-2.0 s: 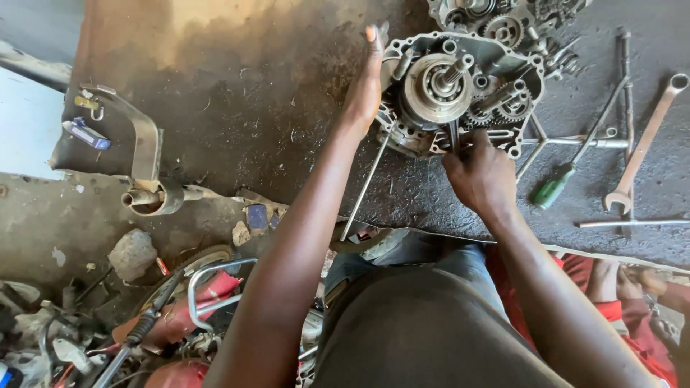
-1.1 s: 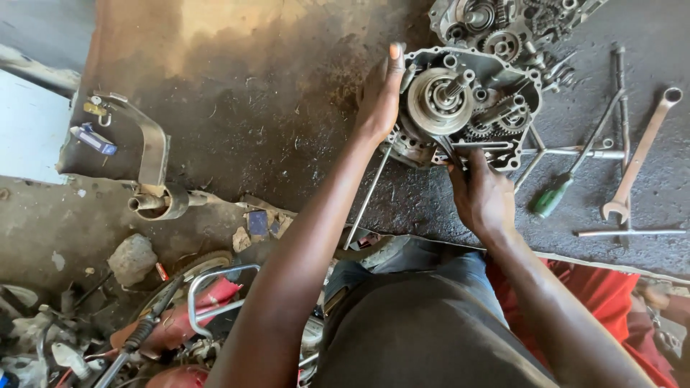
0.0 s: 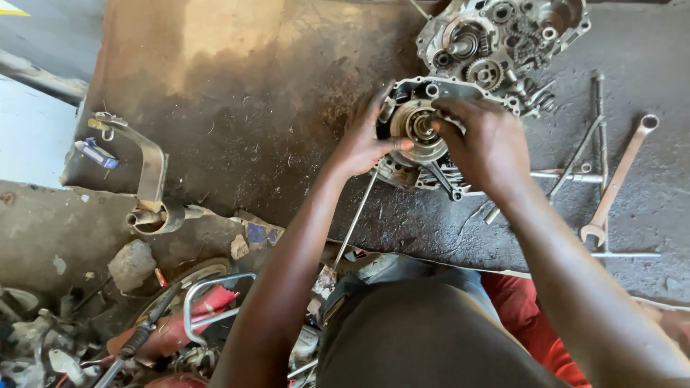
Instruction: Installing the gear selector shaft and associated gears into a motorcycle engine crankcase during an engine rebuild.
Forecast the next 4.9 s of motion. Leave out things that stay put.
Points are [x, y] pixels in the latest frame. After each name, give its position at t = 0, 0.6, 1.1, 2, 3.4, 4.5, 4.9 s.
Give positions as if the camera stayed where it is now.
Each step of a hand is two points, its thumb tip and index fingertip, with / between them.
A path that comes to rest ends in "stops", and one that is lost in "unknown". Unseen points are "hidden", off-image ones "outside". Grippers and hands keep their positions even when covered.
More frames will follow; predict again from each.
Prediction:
left hand: [413, 145]/[392, 80] [414, 147]/[386, 78] [372, 125]/[377, 101] [375, 121]/[386, 106] [442, 199]/[407, 189] [406, 201]/[394, 196] [389, 185]/[379, 180]
right hand: [434, 124]/[436, 106] [440, 167]/[446, 163] [411, 215]/[418, 192] [402, 195]/[408, 180] [437, 124]/[433, 117] [440, 117]/[432, 115] [473, 99]/[458, 97]

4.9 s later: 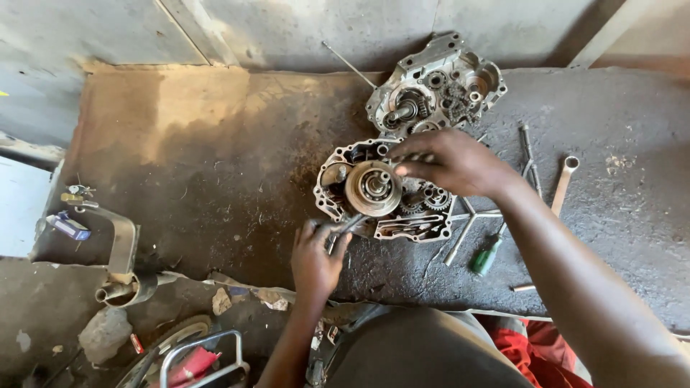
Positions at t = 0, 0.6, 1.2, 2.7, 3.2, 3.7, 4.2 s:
grooved cylindrical gear selector drum: [480, 152] [480, 152] [490, 154] [396, 126] [385, 124] [381, 122] [366, 122]
left hand: [347, 236]/[339, 232] [366, 246]/[350, 231] [375, 250]/[353, 230] [396, 116]/[383, 121] [365, 99]/[372, 111] [376, 97]/[379, 104] [345, 89]/[348, 97]
right hand: [398, 164]/[388, 161] [514, 175]/[512, 169] [484, 144]/[481, 152] [408, 147]/[405, 112] [384, 133]/[389, 109] [386, 133]/[388, 103] [414, 157]/[406, 154]

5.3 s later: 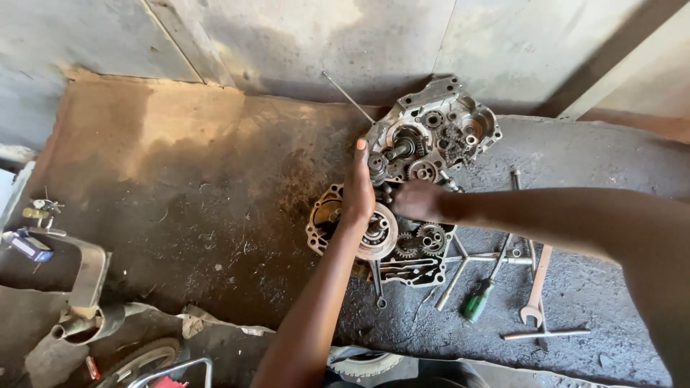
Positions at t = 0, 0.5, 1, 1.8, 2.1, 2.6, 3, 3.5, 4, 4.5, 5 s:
grooved cylindrical gear selector drum: [377, 167] [381, 166] [383, 168] [401, 177] [397, 182] [405, 187] [404, 187] [404, 190] [431, 180] [440, 160] [424, 145]
left hand: [362, 139]/[364, 140] [363, 143]/[371, 135] [367, 145]/[375, 137] [394, 151]/[402, 162] [391, 158]/[388, 187] [406, 160]/[395, 191] [400, 162]/[392, 189] [408, 165]/[397, 186] [448, 160]/[417, 180] [479, 168]/[445, 155] [433, 129]/[433, 126]
right hand: [407, 200]/[416, 211] [413, 201]/[415, 195] [395, 213]/[401, 215] [420, 181]/[420, 170] [412, 180]/[412, 173] [412, 183]/[414, 183] [418, 189]/[413, 185] [412, 187]/[413, 178] [438, 178]/[430, 164] [452, 165]/[448, 154] [443, 167]/[441, 142]

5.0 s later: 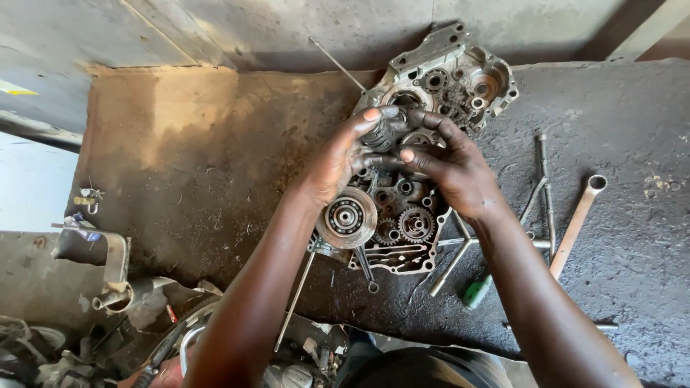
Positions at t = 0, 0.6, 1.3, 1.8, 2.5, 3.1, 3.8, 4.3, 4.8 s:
grooved cylindrical gear selector drum: [379, 131] [374, 139] [391, 146] [454, 151] [496, 166] [493, 169] [391, 151] [385, 164] [390, 167]
left hand: [376, 116]/[397, 105] [371, 113]/[396, 102] [347, 114]/[370, 119] [392, 194]/[393, 197] [380, 194]/[379, 197] [392, 193]/[397, 198] [371, 142]/[373, 127] [363, 163]/[387, 141] [370, 155]/[378, 152]
right hand: [402, 157]/[407, 124] [377, 174]/[386, 133] [393, 176]/[394, 138] [455, 178]/[458, 141] [494, 193]/[501, 155] [491, 198]/[497, 162] [392, 184]/[402, 155] [383, 188]/[395, 163] [384, 185]/[399, 165]

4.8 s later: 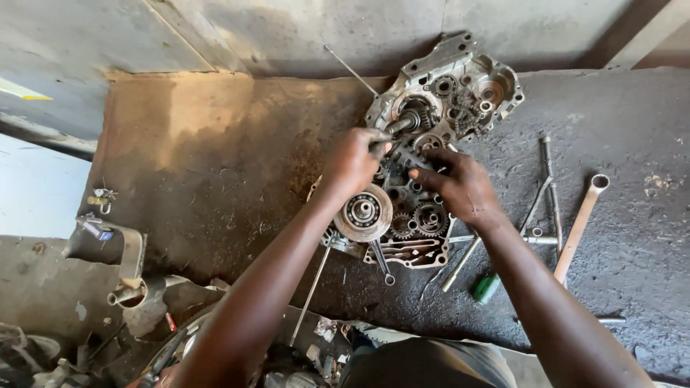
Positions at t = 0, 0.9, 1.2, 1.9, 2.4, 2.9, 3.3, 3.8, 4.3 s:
grooved cylindrical gear selector drum: [406, 160] [399, 184] [395, 190] [390, 191] [387, 192] [391, 190] hidden hidden hidden
left hand: [388, 148]/[395, 146] [386, 178]/[390, 178] [362, 164]/[363, 156] [350, 170]/[350, 165] [344, 171]/[345, 165] [348, 172]/[349, 167] [347, 172]/[347, 167] [346, 172]/[347, 168] [343, 176]/[346, 170]
right hand: [403, 175]/[415, 158] [407, 202]/[413, 196] [410, 198]/[415, 201] [407, 204]/[414, 198] [396, 207]/[387, 191] [399, 209]/[401, 195] [404, 208]/[417, 203] [401, 202]/[414, 205] [397, 215]/[406, 196]

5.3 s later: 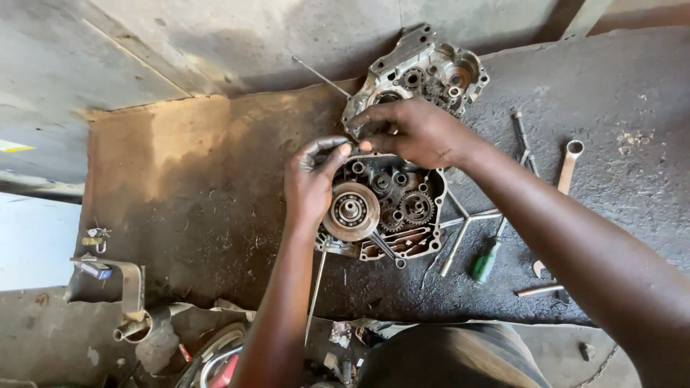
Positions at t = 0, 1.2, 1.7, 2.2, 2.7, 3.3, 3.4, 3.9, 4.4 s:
selector shaft with shift forks: [440, 149] [440, 149] [440, 149] [440, 149] [440, 149] [442, 144] [442, 144] [492, 129] [428, 147]
left hand: [346, 150]/[343, 140] [367, 131]/[365, 125] [353, 145]/[356, 147] [353, 145]/[357, 148] [352, 145]/[356, 149] [353, 144]/[358, 146] [353, 144]/[358, 146] [352, 145]/[355, 148] [356, 146]/[363, 148]
right hand: [363, 146]/[351, 130] [373, 126]/[372, 115] [401, 114]/[396, 93] [383, 132]/[374, 116] [441, 110]/[443, 97] [436, 157]/[437, 143] [438, 156]/[438, 146] [487, 135]/[481, 120] [425, 162]/[422, 141]

